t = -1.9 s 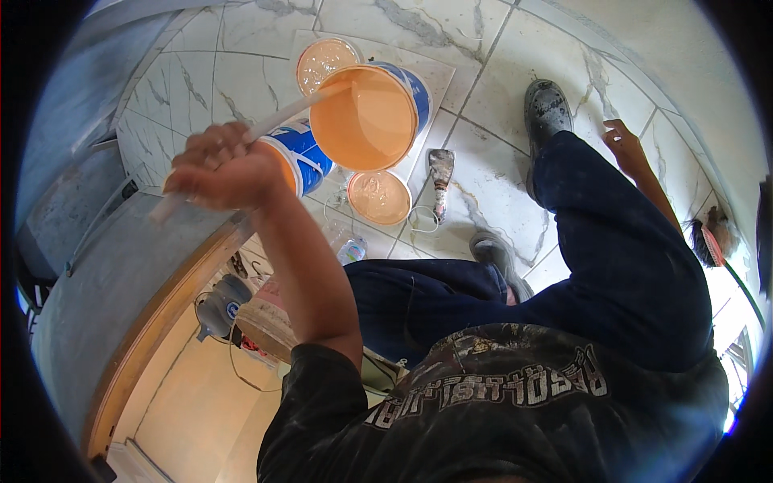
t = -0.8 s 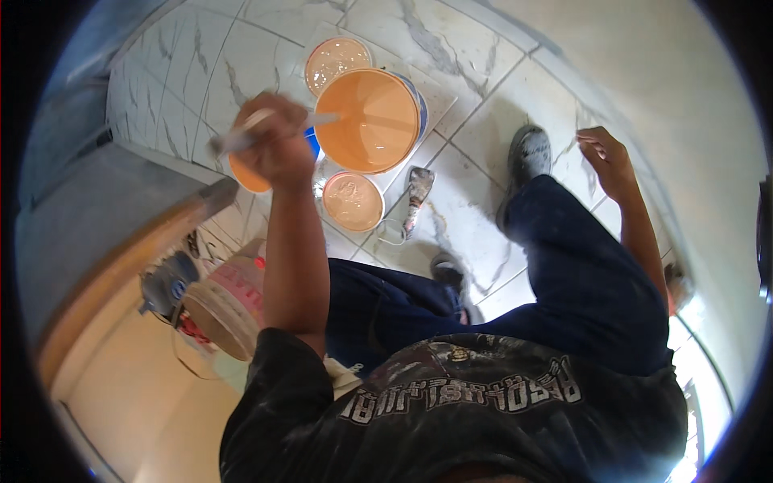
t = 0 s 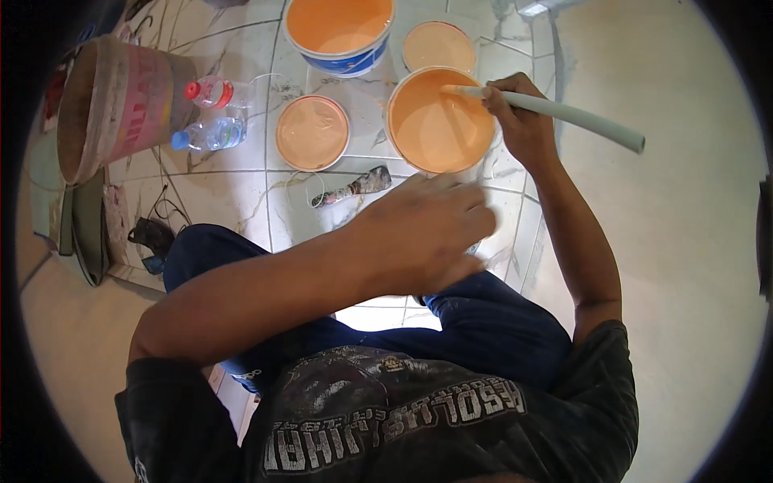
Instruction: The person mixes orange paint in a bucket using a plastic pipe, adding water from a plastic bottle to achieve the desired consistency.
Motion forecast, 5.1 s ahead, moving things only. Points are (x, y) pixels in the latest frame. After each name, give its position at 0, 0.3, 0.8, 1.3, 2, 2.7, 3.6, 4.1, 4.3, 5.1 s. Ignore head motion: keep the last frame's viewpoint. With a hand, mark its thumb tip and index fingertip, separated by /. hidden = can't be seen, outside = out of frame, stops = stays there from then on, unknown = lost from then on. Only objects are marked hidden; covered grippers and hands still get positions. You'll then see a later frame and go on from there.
grey plastic pipe: (543, 107) (517, 128) (512, 150) (499, 137) (523, 137) (513, 72) (534, 120) (527, 136) (507, 80) (517, 139)
left hand: (478, 259)/(486, 225) (403, 299)/(404, 269) (413, 369)/(413, 340) (400, 376)/(400, 345) (388, 372)/(388, 339) stops
right hand: (487, 98)/(489, 97) (464, 133)/(472, 131) (457, 138)/(464, 136) (448, 132)/(454, 133) (471, 143)/(479, 140) (452, 83)/(464, 84) (487, 120)/(494, 120) (477, 135)/(486, 131) (447, 92)/(457, 94) (471, 134)/(478, 137)

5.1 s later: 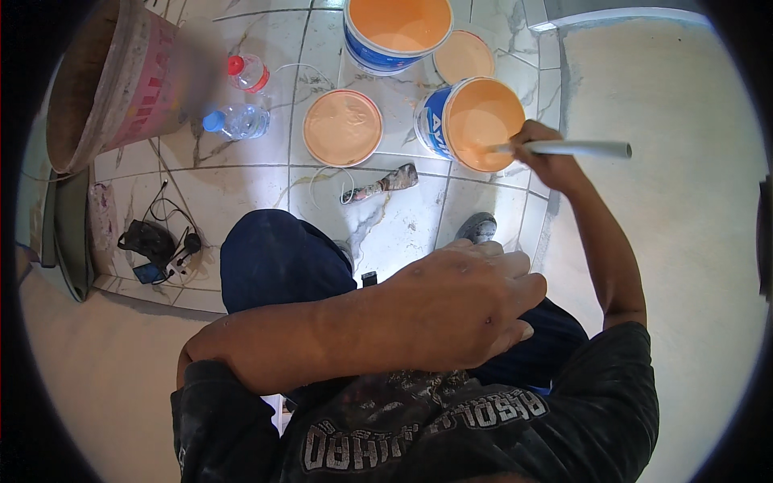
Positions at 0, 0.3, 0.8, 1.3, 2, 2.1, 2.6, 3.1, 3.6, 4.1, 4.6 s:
grey plastic pipe: (553, 147) (543, 110) (542, 103) (542, 104) (542, 154) (564, 147) (559, 136) (563, 137) (569, 127) (567, 122) (557, 109)
left hand: (518, 330)/(519, 304) (520, 334)/(522, 308) (518, 329)/(522, 304) (523, 333)/(526, 308) (516, 338)/(520, 311) (515, 338)/(521, 312) (516, 339)/(520, 310) (515, 340)/(520, 313) (515, 339)/(524, 310) (133, 121)/(133, 100) (222, 111)/(207, 102)
right hand: (515, 140)/(520, 143) (490, 112)/(496, 113) (492, 109)/(501, 109) (492, 107)/(502, 107) (497, 148)/(506, 146) (522, 139)/(529, 140) (523, 134)/(530, 136) (524, 131)/(531, 132) (530, 124)/(534, 126) (531, 121)/(533, 123) (521, 113)/(527, 119)

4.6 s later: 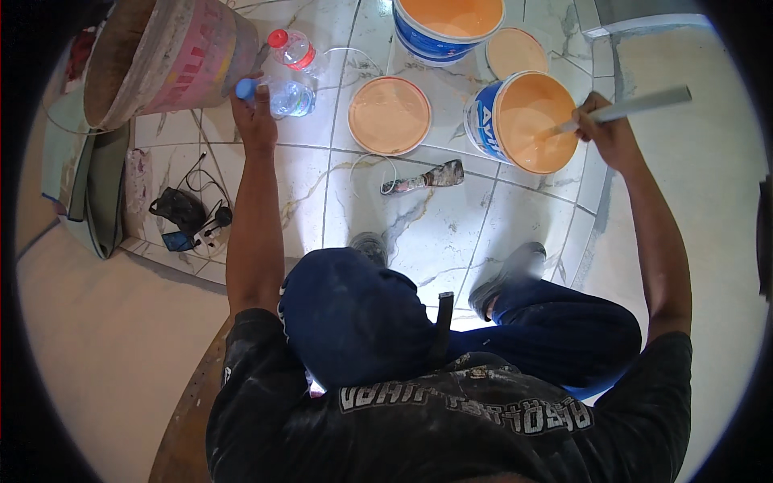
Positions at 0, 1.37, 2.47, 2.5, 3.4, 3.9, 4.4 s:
grey plastic pipe: (610, 112) (643, 110) (702, 238) (701, 236) (684, 219) (656, 166) (633, 130)
clear plastic water bottle with blue neck ring: (283, 97) (491, 171) (436, 180) (434, 181) (384, 152) (375, 155) (377, 157)
blue bottle cap: (246, 89) (489, 106) (441, 117) (438, 119) (359, 91) (344, 99) (348, 100)
left hand: (264, 87)/(250, 77) (482, 131)/(454, 83) (473, 150)/(456, 114) (472, 150)/(455, 114) (385, 90)/(371, 76) (376, 95)/(362, 84) (379, 100)/(363, 90)
right hand: (574, 114)/(579, 121) (552, 60)/(556, 64) (705, 119)/(695, 116) (706, 121)/(697, 117) (579, 89)/(580, 83) (564, 90)/(564, 84) (588, 73)/(581, 74)

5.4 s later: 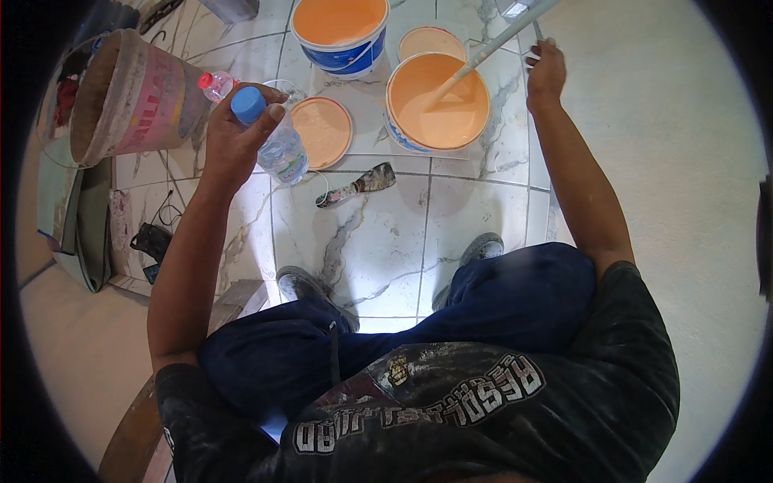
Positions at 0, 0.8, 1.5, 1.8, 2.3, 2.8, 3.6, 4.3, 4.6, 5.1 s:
grey plastic pipe: (498, 42) (498, 42) (498, 42) (498, 42) (498, 42) (498, 42) (498, 42) (506, 33) (492, 27) (507, 51)
clear plastic water bottle with blue neck ring: (277, 145) (387, 169) (332, 170) (331, 166) (338, 157) (395, 93) (264, 73) (219, 138) (226, 134) (232, 129)
blue bottle cap: (248, 105) (397, 152) (512, 32) (516, 30) (506, 41) (412, 70) (271, 47) (194, 132) (197, 135) (209, 127)
left hand: (282, 105)/(277, 99) (396, 180)/(385, 132) (401, 144)/(391, 133) (403, 142)/(393, 131) (400, 129)/(383, 94) (414, 100)/(394, 41) (286, 56)/(247, 25) (211, 114)/(202, 117) (210, 118)/(205, 117) (230, 117)/(215, 113)
right hand: (550, 41)/(538, 42) (390, 157)/(404, 139) (509, 48)/(512, 25) (509, 46)/(512, 19) (497, 56)/(496, 35) (423, 89)/(405, 62) (300, 37)/(359, 34) (489, 46)/(491, 48) (451, 54)/(452, 50) (479, 78)/(479, 73)

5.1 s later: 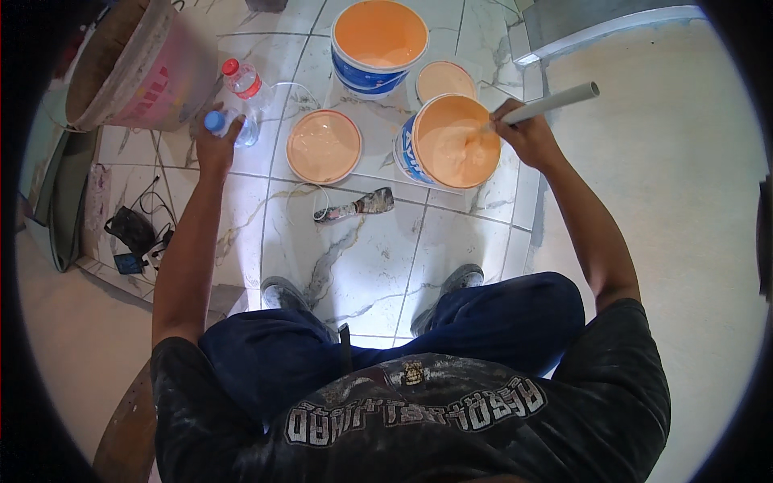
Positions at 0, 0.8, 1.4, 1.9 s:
grey plastic pipe: (529, 111) (504, 104) (507, 103) (519, 94)
left hand: (237, 115)/(221, 106) (239, 121)/(223, 107) (230, 129)/(203, 105) (233, 142)/(198, 113)
right hand: (493, 126)/(494, 122) (461, 122)/(463, 118) (456, 124)/(458, 119) (470, 111)/(473, 108)

